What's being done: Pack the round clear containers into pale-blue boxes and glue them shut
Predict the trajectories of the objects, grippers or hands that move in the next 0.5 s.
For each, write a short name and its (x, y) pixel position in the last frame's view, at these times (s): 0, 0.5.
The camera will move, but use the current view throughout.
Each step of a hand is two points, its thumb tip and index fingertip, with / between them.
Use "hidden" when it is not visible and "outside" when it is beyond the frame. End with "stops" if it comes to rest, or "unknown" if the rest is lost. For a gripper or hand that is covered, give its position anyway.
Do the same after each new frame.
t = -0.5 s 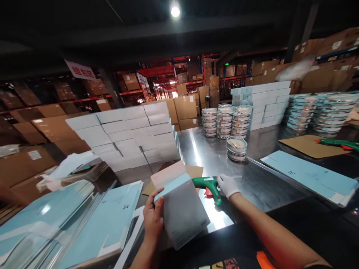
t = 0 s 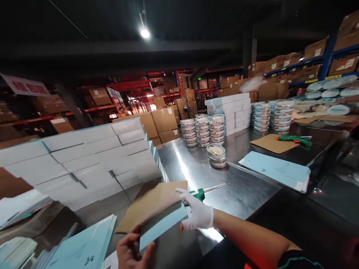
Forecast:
left hand: (146, 240)/(137, 238) (157, 255)/(163, 238)
right hand: (175, 234)/(172, 202) (182, 245)/(172, 219)

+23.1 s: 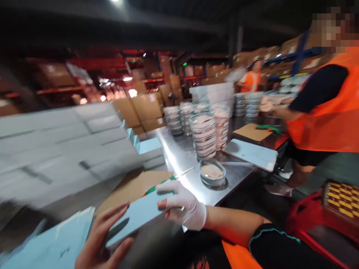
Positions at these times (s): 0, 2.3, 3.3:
pale-blue box: (143, 224) hidden (153, 208)
round clear container: (213, 174) (211, 166) hidden
right hand: (166, 218)/(159, 202) (217, 165)/(213, 164) (165, 204)/(159, 191)

